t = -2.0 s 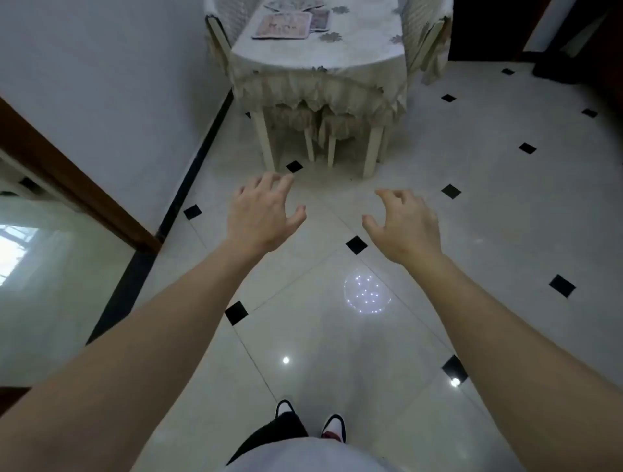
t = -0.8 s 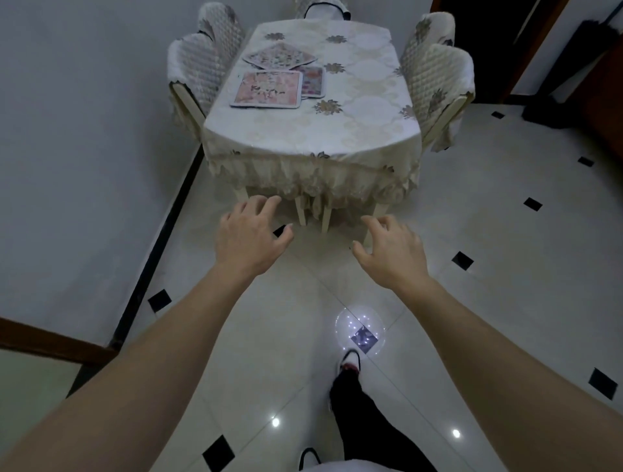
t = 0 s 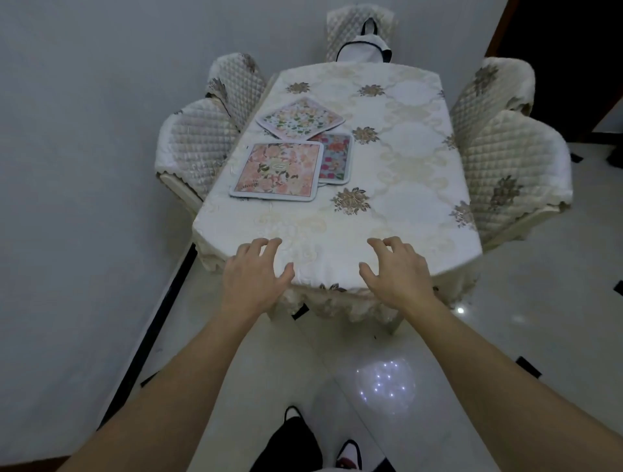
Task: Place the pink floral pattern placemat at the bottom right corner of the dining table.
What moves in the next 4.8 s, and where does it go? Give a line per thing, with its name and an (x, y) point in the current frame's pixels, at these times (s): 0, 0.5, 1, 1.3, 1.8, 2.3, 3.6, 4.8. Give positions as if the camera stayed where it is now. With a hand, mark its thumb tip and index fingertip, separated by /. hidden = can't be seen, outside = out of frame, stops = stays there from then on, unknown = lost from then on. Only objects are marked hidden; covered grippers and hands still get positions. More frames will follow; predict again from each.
pink floral placemat: (278, 170) (278, 170) (278, 170) (278, 170) (280, 172) (286, 169) (408, 186) (399, 204)
left hand: (288, 267)/(275, 246) (279, 184)/(271, 174) (262, 151)/(256, 149) (250, 155)/(243, 157) (248, 160)/(239, 163) (247, 148)/(248, 157) (376, 153)/(375, 162) (367, 169)/(362, 164)
right hand: (365, 265)/(372, 243) (336, 193)/(345, 180) (319, 164)/(329, 156) (314, 157)/(324, 156) (308, 162)/(317, 169) (317, 150)/(319, 155) (454, 157)/(455, 165) (446, 174)/(455, 173)

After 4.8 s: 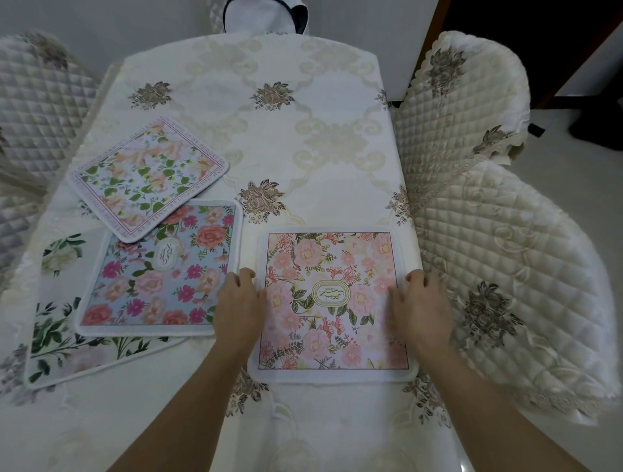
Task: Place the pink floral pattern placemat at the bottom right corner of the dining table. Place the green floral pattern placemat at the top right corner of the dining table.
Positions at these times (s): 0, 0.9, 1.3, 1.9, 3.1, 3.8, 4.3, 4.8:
pink floral placemat: (331, 297) (341, 285) stops
green leaf floral placemat: (148, 177) (148, 177) (148, 177) (148, 177) (149, 181) (153, 184) (224, 252) (338, 337)
left hand: (260, 293)/(251, 283) (302, 288)/(285, 254) (278, 299)/(261, 271) (129, 356)/(100, 336) (107, 188)/(85, 203) (75, 184)/(80, 183) (118, 245)/(128, 238) (219, 305)/(228, 289)
right hand: (397, 291)/(411, 289) (363, 289)/(386, 255) (370, 286)/(382, 258) (253, 295)/(266, 265) (184, 150)/(203, 143) (195, 143)/(206, 153) (302, 212)/(300, 224) (478, 321)/(460, 316)

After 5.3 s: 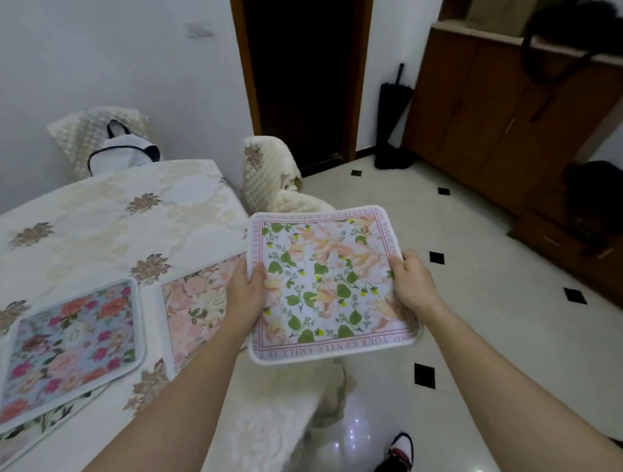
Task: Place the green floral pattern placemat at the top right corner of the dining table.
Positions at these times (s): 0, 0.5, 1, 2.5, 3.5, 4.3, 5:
green leaf floral placemat: (329, 281) (444, 226) (438, 190) (278, 116) (195, 185) (187, 214) (189, 219)
left hand: (259, 262)/(264, 261) (389, 206)/(390, 212) (396, 173)/(396, 182) (263, 110)/(266, 119) (187, 192)/(197, 195) (181, 223)/(192, 228) (184, 208)/(168, 215)
right hand: (394, 254)/(393, 262) (506, 206)/(501, 216) (485, 170)/(481, 181) (283, 94)/(283, 99) (182, 156)/(186, 160) (174, 186)/(180, 188) (183, 208)/(169, 213)

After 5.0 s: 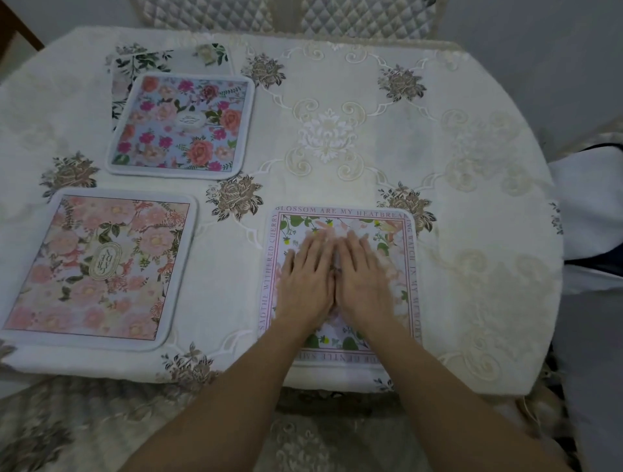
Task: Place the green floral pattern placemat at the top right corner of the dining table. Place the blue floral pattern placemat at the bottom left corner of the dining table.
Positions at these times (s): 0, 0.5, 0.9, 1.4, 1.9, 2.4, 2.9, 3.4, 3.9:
left hand: (331, 271)/(327, 241) (296, 273)/(274, 238) (263, 287)/(242, 256) (143, 352)/(117, 320) outside outside outside outside outside
right hand: (338, 270)/(344, 245) (376, 285)/(400, 250) (372, 281)/(383, 257) (268, 309)/(277, 272) outside outside outside outside outside

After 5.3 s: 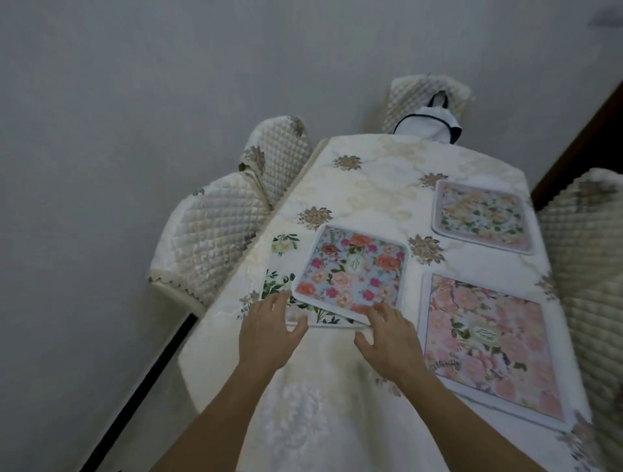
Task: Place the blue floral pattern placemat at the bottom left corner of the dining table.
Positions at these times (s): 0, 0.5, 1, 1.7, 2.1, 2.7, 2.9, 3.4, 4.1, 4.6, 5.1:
blue floral placemat: (353, 270) (353, 270) (354, 270) (341, 264) (293, 272) (94, 304) (40, 305) (44, 251) (165, 159) (237, 136) (300, 136)
left hand: (304, 317)/(290, 294) (313, 263)/(299, 255) (320, 256)/(307, 255) (294, 246)/(297, 251) (229, 258)/(234, 269) outside outside outside (118, 142)/(125, 151) (211, 111)/(213, 122) (289, 110)/(287, 119)
right hand: (358, 335)/(363, 312) (375, 289)/(385, 279) (387, 281)/(407, 285) (388, 257)/(389, 264) (348, 256)/(348, 264) (158, 257)/(163, 260) (101, 258)/(108, 262) (91, 218)/(102, 221) (195, 142)/(200, 148) (260, 133)/(262, 142) (314, 139)/(312, 146)

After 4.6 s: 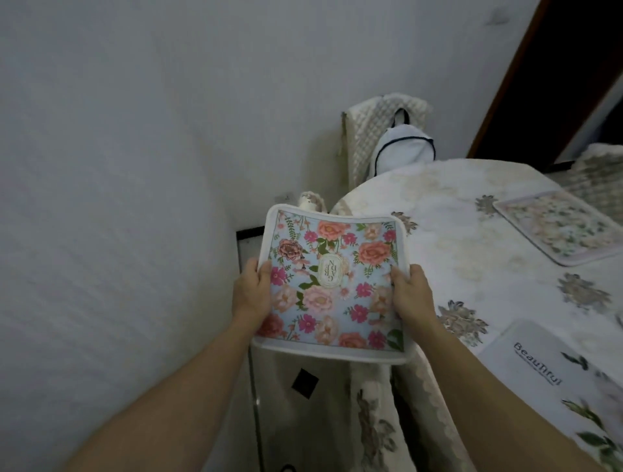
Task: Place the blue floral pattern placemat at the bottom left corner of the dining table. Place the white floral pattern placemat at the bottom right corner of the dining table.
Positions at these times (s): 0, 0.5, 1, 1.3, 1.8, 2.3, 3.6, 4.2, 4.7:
blue floral placemat: (332, 279) (405, 232) (430, 213) (436, 217) (426, 240) (425, 243) stops
left hand: (266, 262)/(270, 274) (357, 201)/(353, 212) (397, 180)/(388, 189) (412, 182)/(403, 190) (411, 210)/(402, 211) (409, 212)/(399, 212) (420, 233)/(432, 221) (414, 214)/(425, 207) (460, 265)/(469, 257)
right hand: (396, 266)/(395, 275) (468, 238)/(466, 247) (483, 228)/(478, 235) (482, 237)/(478, 243) (459, 266)/(452, 271) (456, 271)/(450, 278) (440, 256)/(471, 264) (463, 272)/(490, 281) (498, 326)/(525, 339)

